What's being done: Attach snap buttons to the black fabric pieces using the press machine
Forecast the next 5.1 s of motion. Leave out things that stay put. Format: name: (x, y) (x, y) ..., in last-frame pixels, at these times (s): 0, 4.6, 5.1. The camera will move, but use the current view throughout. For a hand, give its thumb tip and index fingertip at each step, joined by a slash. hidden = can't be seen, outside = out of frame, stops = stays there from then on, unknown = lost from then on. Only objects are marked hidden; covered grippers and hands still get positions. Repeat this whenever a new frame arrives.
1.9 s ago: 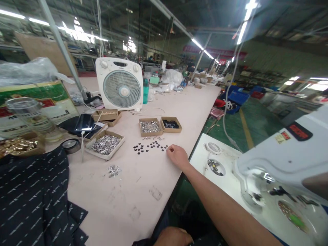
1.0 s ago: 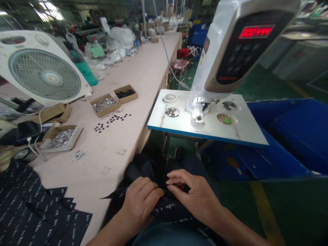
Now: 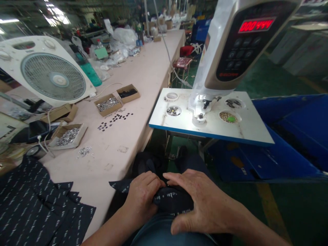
right hand: (173, 219)/(163, 177) (208, 108)/(211, 108) (208, 109)/(210, 106)

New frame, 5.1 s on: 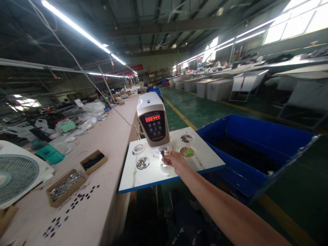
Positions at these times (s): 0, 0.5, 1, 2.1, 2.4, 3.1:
black printed fabric piece: hidden hidden (169, 211) (169, 185) (169, 186) (172, 187)
right hand: (163, 156)/(165, 152) (164, 164)/(164, 159) (170, 188)/(172, 189) (165, 156)/(166, 158) stops

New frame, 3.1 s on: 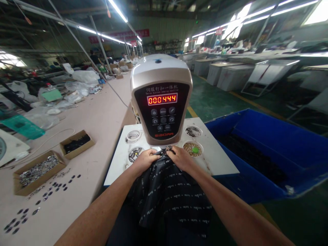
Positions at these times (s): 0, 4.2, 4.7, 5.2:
black printed fabric piece: (169, 191) hidden hidden outside
left hand: (161, 157)/(159, 157) outside unknown

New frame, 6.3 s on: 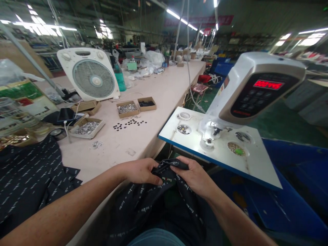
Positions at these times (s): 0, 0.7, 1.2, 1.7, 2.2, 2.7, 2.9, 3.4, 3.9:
black printed fabric piece: (161, 198) (166, 168) (167, 174) (167, 180) (172, 221) (173, 236) (172, 237) (170, 238) (175, 228)
black snap button cap: hidden (141, 117) (144, 119) (146, 127) (178, 185) (182, 203) (181, 204) (177, 207) hidden
left hand: (161, 185)/(157, 185) (162, 183)/(163, 181) unknown
right hand: (171, 166)/(171, 169) (166, 160)/(161, 149) (147, 121)/(147, 122) (151, 128)/(150, 130) (176, 195)/(177, 189) (177, 209)/(175, 198) (176, 209)/(173, 198) (173, 213)/(166, 207) outside/(169, 198)

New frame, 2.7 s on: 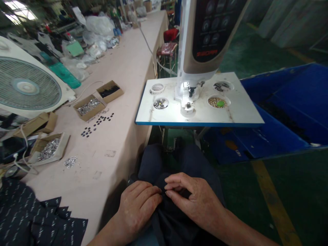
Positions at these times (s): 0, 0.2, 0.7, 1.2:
black printed fabric piece: (169, 220) (168, 221) (168, 222) (172, 209)
right hand: (169, 191)/(164, 182) (168, 192)/(161, 183) (167, 196)/(159, 194) (171, 242)/(157, 185)

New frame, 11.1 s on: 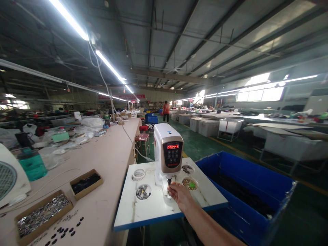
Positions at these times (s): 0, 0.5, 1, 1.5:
right hand: (169, 185)/(172, 183) (170, 184)/(172, 182) outside/(165, 227) outside/(180, 245)

